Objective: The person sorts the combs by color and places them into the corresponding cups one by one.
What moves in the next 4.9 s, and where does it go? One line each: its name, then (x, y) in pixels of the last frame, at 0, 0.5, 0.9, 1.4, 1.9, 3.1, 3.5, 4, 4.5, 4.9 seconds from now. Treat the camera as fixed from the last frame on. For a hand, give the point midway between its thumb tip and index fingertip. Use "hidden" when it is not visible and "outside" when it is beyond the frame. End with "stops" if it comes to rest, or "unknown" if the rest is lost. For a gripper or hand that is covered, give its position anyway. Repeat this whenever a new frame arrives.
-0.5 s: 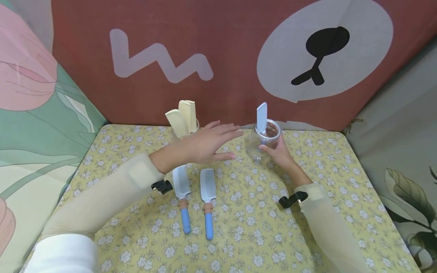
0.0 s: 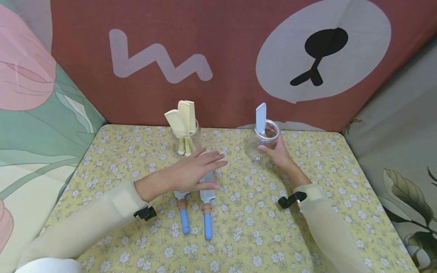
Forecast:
light blue comb with blue handle: (181, 198) (181, 198) (181, 198) (181, 197) (179, 198) (180, 189) (186, 187) (189, 179) (203, 163) (225, 142)
left hand: (225, 174) (207, 179) (196, 177) (185, 183) (180, 185) (180, 166) (193, 162) (200, 153) (217, 139) (243, 115)

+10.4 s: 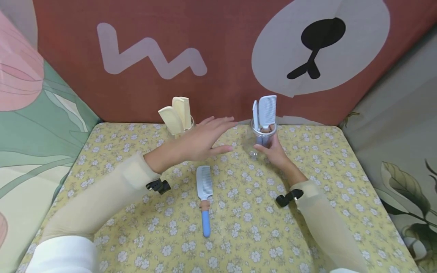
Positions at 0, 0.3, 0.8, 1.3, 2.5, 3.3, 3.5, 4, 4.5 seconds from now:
light blue comb with blue handle: (204, 199) (204, 199) (204, 199) (202, 199) (196, 199) (203, 181) (207, 176) (216, 143) (238, 124)
left hand: (237, 136) (224, 159) (219, 183) (206, 185) (195, 173) (209, 151) (212, 146) (220, 110) (252, 89)

